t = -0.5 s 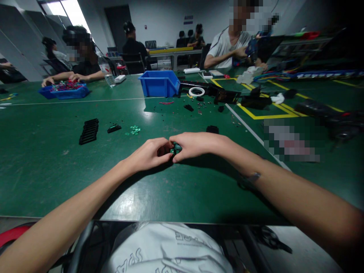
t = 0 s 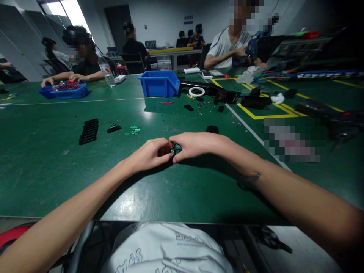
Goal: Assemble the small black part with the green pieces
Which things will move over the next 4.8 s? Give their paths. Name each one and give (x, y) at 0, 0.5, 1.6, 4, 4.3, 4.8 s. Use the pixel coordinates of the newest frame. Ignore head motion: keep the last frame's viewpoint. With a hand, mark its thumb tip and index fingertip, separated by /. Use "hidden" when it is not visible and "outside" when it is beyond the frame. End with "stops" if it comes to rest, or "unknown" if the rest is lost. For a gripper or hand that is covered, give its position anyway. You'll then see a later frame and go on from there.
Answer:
green-handled screwdriver: (177, 147) (177, 147) (178, 147) (178, 148) (178, 143) (179, 131)
left hand: (173, 156)/(172, 153) (173, 156)/(172, 153) (172, 157)/(172, 152) (167, 146)/(167, 145) (167, 144)/(166, 143) (166, 143)/(165, 143)
right hand: (175, 162)/(171, 151) (175, 162)/(172, 151) (175, 162)/(172, 151) (174, 163)/(169, 149) (175, 154)/(170, 144) (172, 139)/(169, 144)

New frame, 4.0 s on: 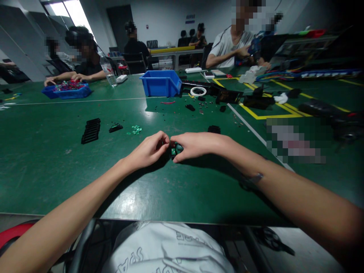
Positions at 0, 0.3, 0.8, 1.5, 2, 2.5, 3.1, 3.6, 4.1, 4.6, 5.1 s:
green-handled screwdriver: (179, 148) (180, 143) (181, 131) (183, 127) (185, 122) (187, 125) (181, 130) (180, 131) (178, 132) (177, 131) (175, 133)
left hand: (169, 146)/(169, 145) (168, 144)/(168, 143) (168, 143)/(166, 143) (173, 152)/(174, 145) (175, 157)/(176, 149) stops
right hand: (176, 162)/(170, 149) (176, 154)/(171, 143) (173, 139)/(170, 144) (176, 133)/(174, 137) (167, 129)/(176, 127) (179, 98)/(186, 115) (174, 105)/(178, 122) (173, 106)/(177, 124) (170, 109)/(174, 126) (169, 107)/(173, 123) (167, 110)/(171, 126)

